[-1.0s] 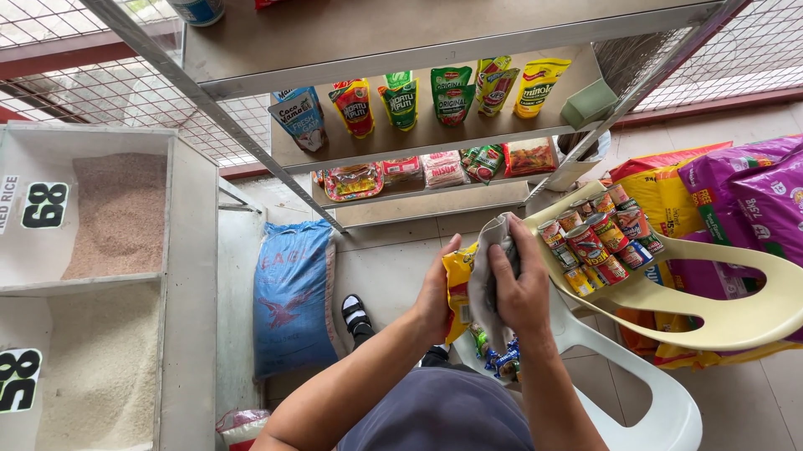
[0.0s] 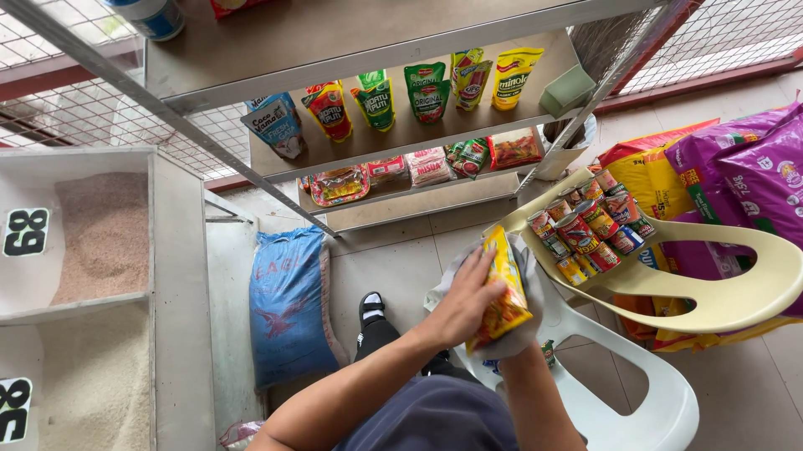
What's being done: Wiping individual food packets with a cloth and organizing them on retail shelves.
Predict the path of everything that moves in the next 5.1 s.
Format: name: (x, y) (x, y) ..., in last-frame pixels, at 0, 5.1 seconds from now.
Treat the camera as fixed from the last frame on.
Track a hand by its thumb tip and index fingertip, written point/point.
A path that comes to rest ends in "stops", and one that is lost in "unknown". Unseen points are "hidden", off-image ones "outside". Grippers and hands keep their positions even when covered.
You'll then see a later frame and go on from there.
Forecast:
left hand: (497, 287)/(488, 249) (525, 286)/(532, 289)

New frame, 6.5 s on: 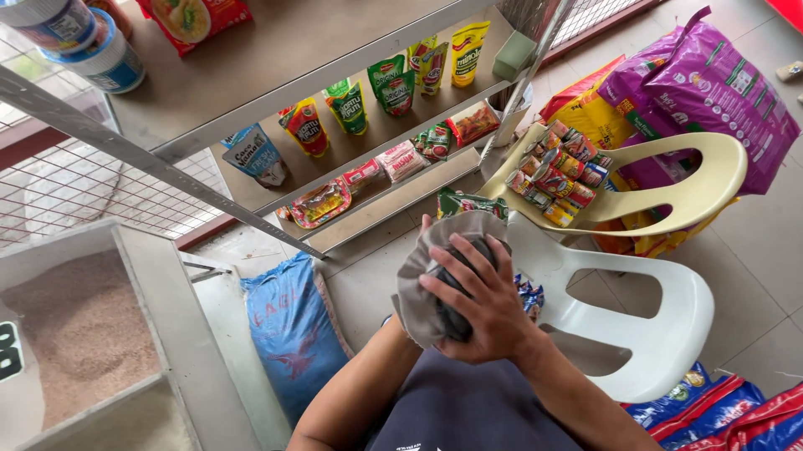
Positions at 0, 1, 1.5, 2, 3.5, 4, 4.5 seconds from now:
grey wiping cloth: (445, 276) (428, 291) (528, 256) (570, 247) hidden hidden (499, 257)
green noodle packet: (469, 208) (452, 214) (512, 203) (574, 212) hidden hidden (536, 255)
left hand: (425, 226)/(468, 217) (405, 234)/(452, 228) (475, 210)/(537, 205) (573, 189)/(555, 168) unknown
right hand: (435, 326)/(431, 268) (409, 340)/(407, 288) (515, 296)/(521, 244) (586, 213)/(562, 190) unknown

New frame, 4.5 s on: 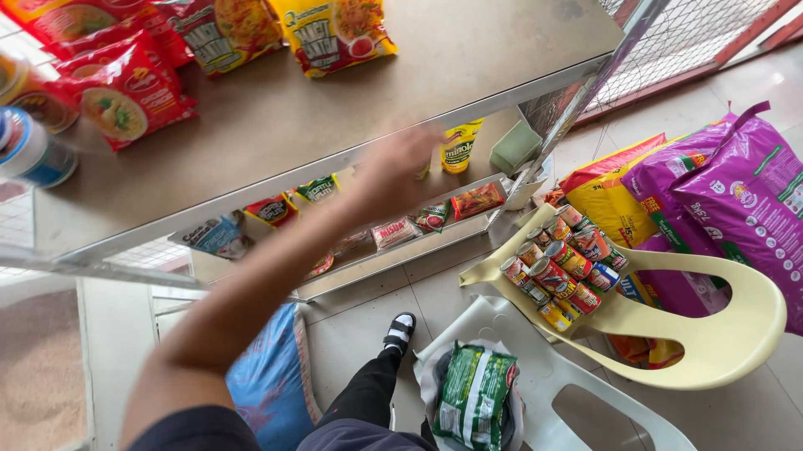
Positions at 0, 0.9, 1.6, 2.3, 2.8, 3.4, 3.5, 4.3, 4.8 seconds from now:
grey wiping cloth: (434, 388) (405, 417) (301, 440) outside outside (323, 450) (349, 415) (327, 423) (313, 430)
green noodle packet: (476, 396) (404, 410) (284, 416) (259, 391) (316, 373) (384, 323) (351, 355) (337, 354) (347, 323)
left hand: (449, 182)/(445, 142) (385, 358)/(441, 349) (252, 372)/(319, 373) (239, 368)/(298, 379) (290, 355)/(353, 363) (347, 349)/(401, 332) (356, 373)/(390, 331) (345, 331)/(395, 323) (332, 336)/(371, 320)
right hand: (540, 442)/(507, 413) outside/(389, 414) outside outside outside outside/(281, 443) (331, 447)/(330, 387) outside/(317, 391) outside/(289, 429)

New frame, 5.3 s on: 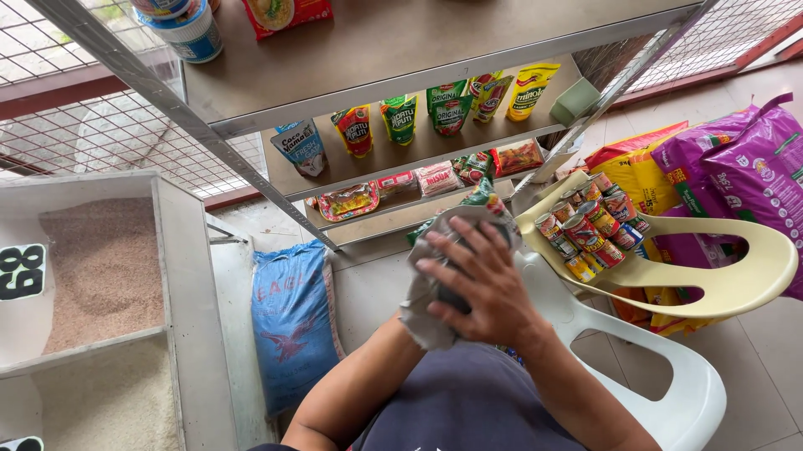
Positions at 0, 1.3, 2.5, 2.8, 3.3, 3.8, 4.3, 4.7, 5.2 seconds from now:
grey wiping cloth: (452, 273) (420, 292) (363, 326) (431, 293) (481, 282) (499, 267) (489, 245) (496, 325) (501, 270)
green noodle packet: (467, 205) (444, 229) (434, 250) (402, 309) (438, 296) (458, 291) (507, 282) (474, 277) (421, 266)
left hand: (428, 245)/(461, 226) (415, 257)/(445, 247) (392, 275)/(414, 268) (378, 268)/(429, 266) (411, 255)/(469, 246) (435, 246)/(487, 232) (480, 261)/(488, 226) (473, 269)/(431, 228) (401, 273)/(414, 258)
right hand: (429, 305)/(423, 260) (396, 340)/(382, 311) (329, 383)/(315, 352) (423, 306)/(418, 276) (462, 312)/(459, 278) (493, 297)/(478, 270) (518, 250)/(496, 222) (521, 238)/(498, 211) (531, 260)/(512, 230)

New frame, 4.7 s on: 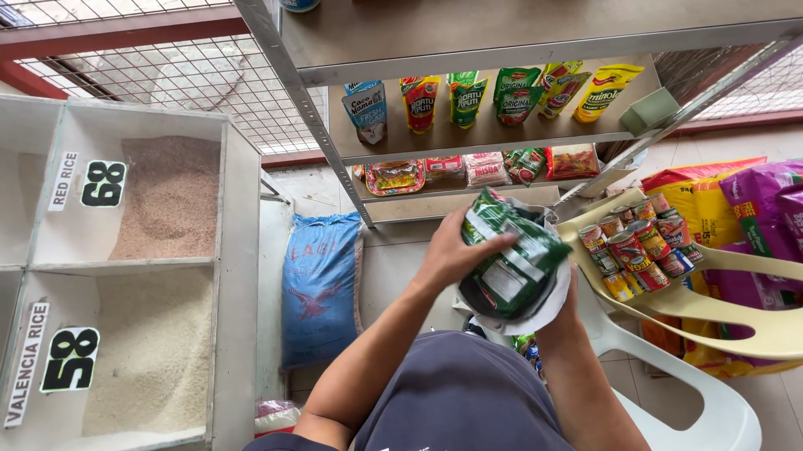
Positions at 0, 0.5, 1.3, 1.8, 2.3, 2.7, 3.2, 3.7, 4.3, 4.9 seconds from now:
grey wiping cloth: (527, 303) (542, 250) (459, 224) (510, 235) (549, 221) (559, 219) (516, 259) (431, 252) (407, 262) (478, 263)
green noodle packet: (512, 254) (460, 235) (437, 256) (469, 248) (502, 237) (506, 237) (501, 214) (457, 200) (432, 227) (432, 271)
left hand: (513, 246)/(476, 201) (440, 237)/(454, 227) (448, 226)/(474, 221) (460, 205)/(515, 214) (489, 197)/(543, 200) (486, 200)/(544, 204) (508, 256)/(518, 223) (412, 192)/(479, 197) (409, 207)/(470, 228) (430, 230)/(476, 253)
right hand: (571, 220)/(552, 191) (577, 244)/(562, 213) (453, 260)/(453, 234) (495, 250)/(509, 210) (535, 241)/(533, 209) (545, 241)/(542, 213) (540, 294)/(528, 274) (397, 304)/(392, 283) (366, 307)/(381, 268) (443, 278)/(473, 247)

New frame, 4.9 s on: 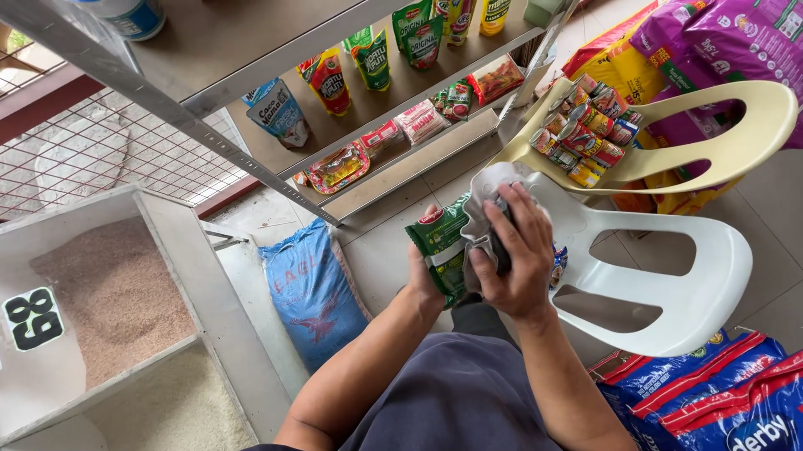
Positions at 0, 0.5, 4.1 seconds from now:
grey wiping cloth: (496, 219) (577, 165) hidden
green noodle packet: (444, 248) (508, 209) hidden
left hand: (423, 210)/(477, 210) (489, 174)/(543, 173) (622, 7)/outside
right hand: (470, 251)/(483, 206) (549, 199)/(564, 158) unknown

